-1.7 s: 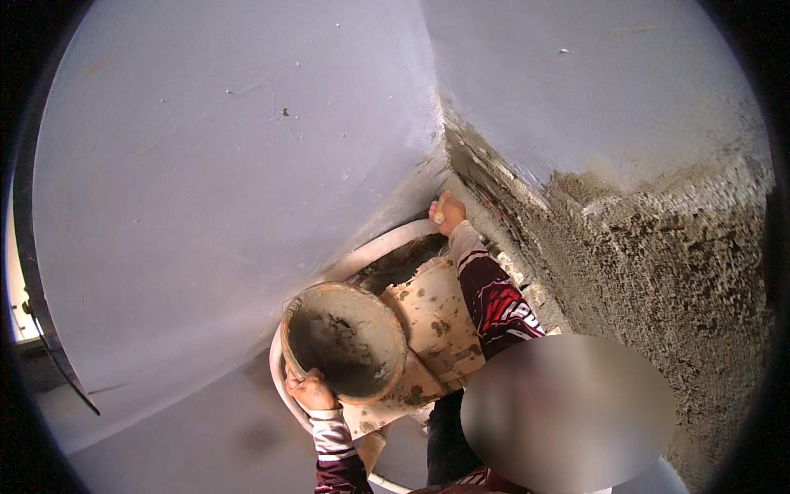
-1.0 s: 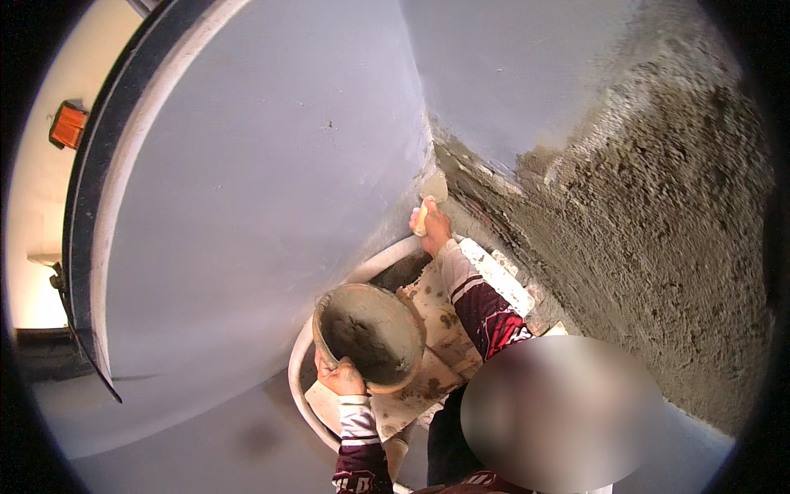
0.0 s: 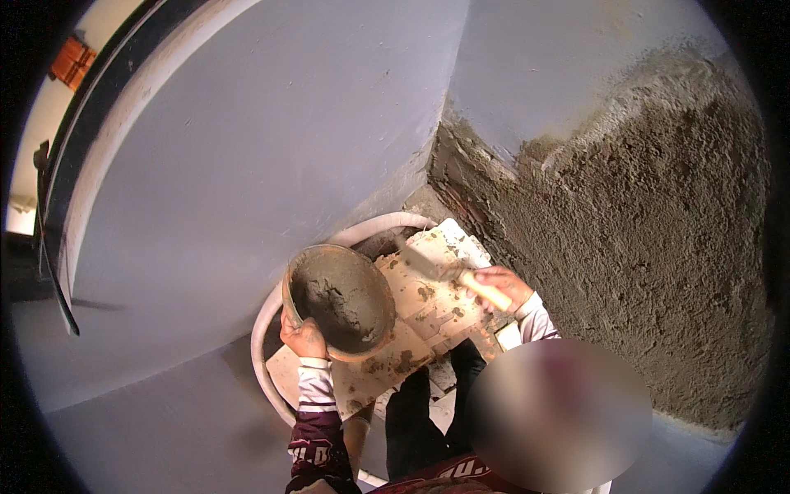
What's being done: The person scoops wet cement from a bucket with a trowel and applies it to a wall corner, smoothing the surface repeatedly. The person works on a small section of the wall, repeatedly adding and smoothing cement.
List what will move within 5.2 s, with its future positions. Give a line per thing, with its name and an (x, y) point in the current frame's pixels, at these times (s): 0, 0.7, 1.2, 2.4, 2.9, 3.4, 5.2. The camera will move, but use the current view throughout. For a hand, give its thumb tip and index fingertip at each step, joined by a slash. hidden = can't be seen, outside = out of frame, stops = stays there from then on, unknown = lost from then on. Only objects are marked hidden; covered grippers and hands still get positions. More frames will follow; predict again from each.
round cement-stained bucket: (338, 301) (344, 300) (344, 302) (356, 297) (355, 310) (349, 317) (355, 305)
pointed trowel with pale handle: (454, 273) (505, 244) (509, 233) (460, 273) (379, 324) (401, 303) (399, 345)
left hand: (308, 322)/(296, 298) (316, 323)/(302, 298) (317, 323)/(303, 298) (339, 320)/(322, 291) (343, 340)/(345, 322) (334, 344)/(333, 321) (341, 334)/(338, 309)
right hand: (480, 275)/(469, 279) (503, 261)/(512, 253) (511, 252)/(518, 237) (476, 299)/(479, 282) (394, 347)/(395, 343) (434, 310)/(430, 296) (416, 350)/(411, 335)

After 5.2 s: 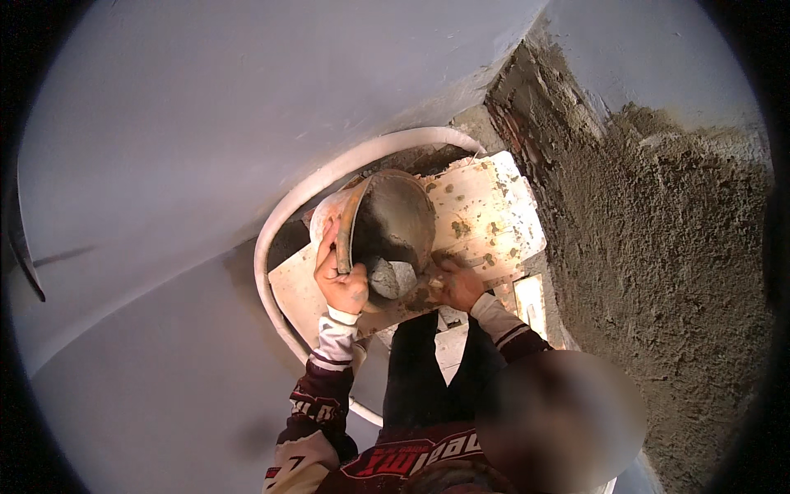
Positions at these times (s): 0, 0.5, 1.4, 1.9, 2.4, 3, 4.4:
round cement-stained bucket: (375, 235) (368, 235) (363, 234) (364, 234) (374, 237) (367, 250) (368, 247)
pointed trowel with pale handle: (415, 280) (478, 242) (542, 188) (568, 222) (391, 222) (404, 232) (396, 280)
left hand: (353, 267)/(355, 236) (330, 263)/(325, 232) (323, 258)/(317, 226) (325, 258)/(317, 229) (343, 270)/(335, 238) (342, 280)/(342, 249) (349, 281)/(354, 264)
right hand: (432, 289)/(430, 271) (486, 269)/(492, 249) (548, 192)/(543, 198) (564, 240)/(559, 239) (410, 251)/(411, 238) (407, 275)/(420, 270) (424, 294)/(415, 271)

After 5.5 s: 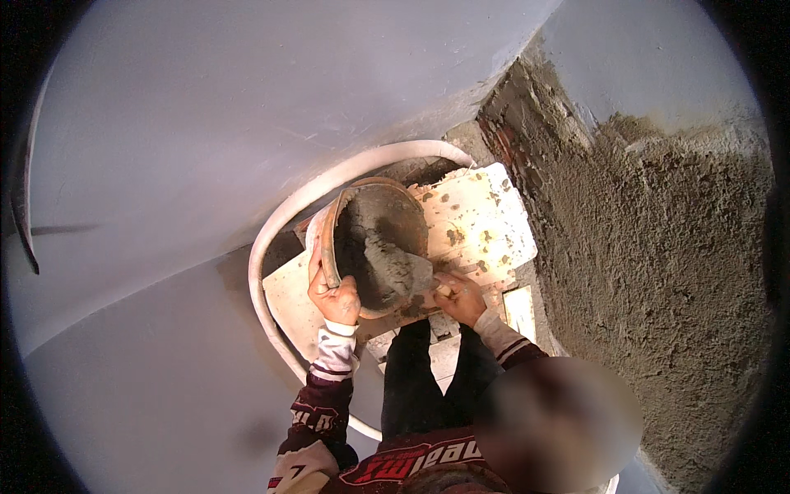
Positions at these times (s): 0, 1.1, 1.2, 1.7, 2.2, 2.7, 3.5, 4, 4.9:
pointed trowel with pale handle: (422, 277) (405, 282) (397, 287) (418, 272) (463, 227) (501, 154) (540, 189) (398, 261) (445, 228)
left hand: (345, 280)/(334, 247) (367, 286)/(370, 272) (365, 288)/(369, 274) (351, 282)/(343, 247) (350, 280)/(338, 244) (353, 280)/(340, 244) (343, 271)/(330, 240) (354, 285)/(356, 254) (349, 268)/(340, 234)
right hand: (433, 296)/(434, 276) (428, 289)/(430, 284) (415, 296)/(411, 282) (438, 288)/(437, 271) (470, 251)/(477, 231) (503, 162)/(497, 168) (535, 212)/(530, 206) (424, 274)/(414, 258) (458, 254)/(460, 229)

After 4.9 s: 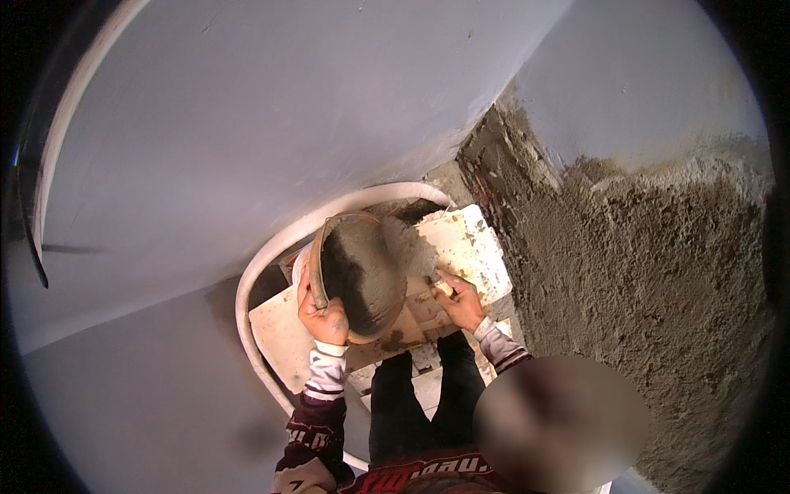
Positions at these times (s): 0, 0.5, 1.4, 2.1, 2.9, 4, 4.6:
pointed trowel with pale handle: (423, 267) (476, 172) (484, 185) (413, 266) (367, 313) (442, 272) (498, 202)
left hand: (333, 304)/(324, 272) (339, 304)/(326, 269) (326, 297)/(313, 263) (344, 298)/(342, 276) (343, 309)/(347, 289) (331, 294)/(325, 262) (330, 292)/(323, 258)
right hand: (435, 291)/(438, 268) (469, 178)/(464, 181) (480, 191)/(477, 199) (451, 282)/(437, 262) (388, 333)/(376, 312) (450, 297)/(455, 278) (497, 208)/(494, 214)

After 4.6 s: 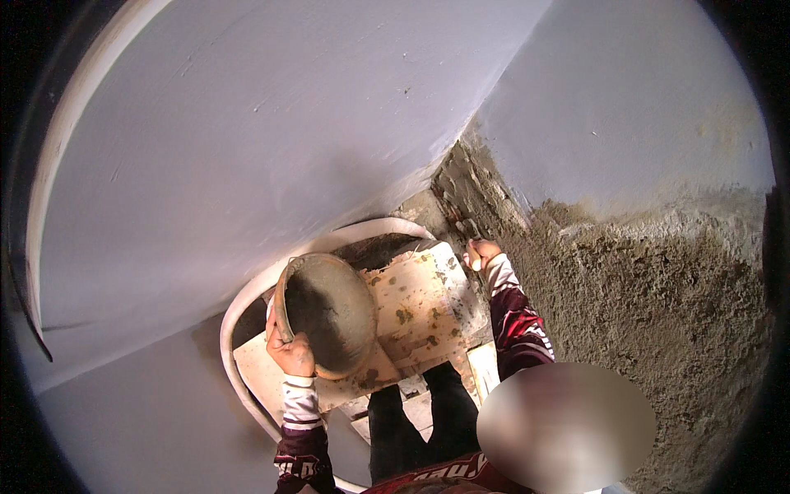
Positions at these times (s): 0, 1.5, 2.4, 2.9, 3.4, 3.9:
round cement-stained bucket: (323, 315) (321, 339) (323, 335) (332, 341) (329, 337) (333, 331)
pointed trowel with pale handle: (469, 232) (350, 313) (332, 321) (343, 341) (350, 358) (385, 349)
left hand: (298, 339)/(290, 308) (305, 363)/(310, 352) (292, 358)/(294, 334) (306, 360)/(314, 345) (302, 359)/(302, 333) (316, 356)/(314, 327)
right hand: (468, 238)/(466, 244) (375, 338)/(364, 316) (343, 351)/(350, 347) (359, 355)/(356, 340) (363, 381)/(362, 362) (400, 370)/(402, 350)

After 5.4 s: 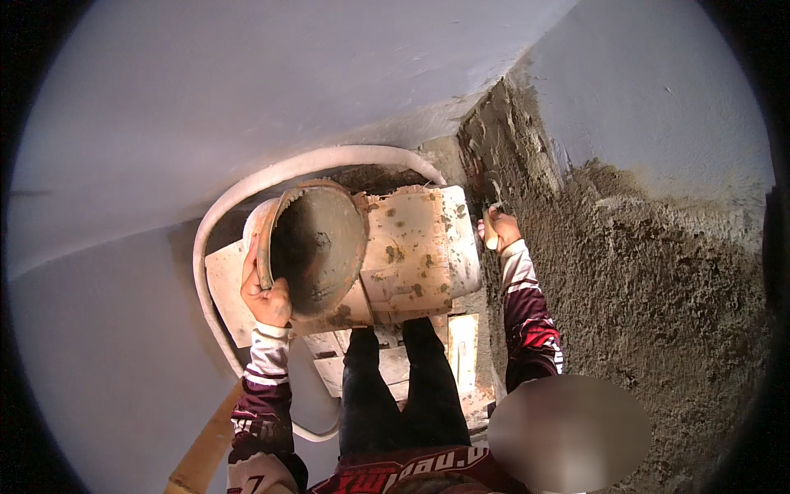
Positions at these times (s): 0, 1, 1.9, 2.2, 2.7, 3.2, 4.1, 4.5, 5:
round cement-stained bucket: (309, 248) (305, 250) (310, 259) (314, 260) (288, 253) (318, 257) (351, 335) (367, 348) (384, 358)
pointed trowel with pale handle: (491, 210) (490, 228) (332, 244) (328, 246) (308, 251) (318, 257) (341, 333) (447, 315) (376, 325)
left hand: (276, 286)/(270, 247) (277, 279)/(267, 247) (275, 276)/(265, 242) (270, 276)/(265, 241) (248, 274)/(246, 253) (271, 270)/(268, 238) (291, 351)/(313, 322) (301, 358)/(320, 331) (309, 363)/(320, 331)
right hand: (491, 206)/(481, 215) (477, 251)/(475, 246) (331, 278)/(343, 270) (323, 277)/(334, 277) (309, 283)/(316, 280) (324, 279)/(327, 275) (346, 340)/(346, 345) (463, 350)/(468, 326) (396, 356)/(407, 333)

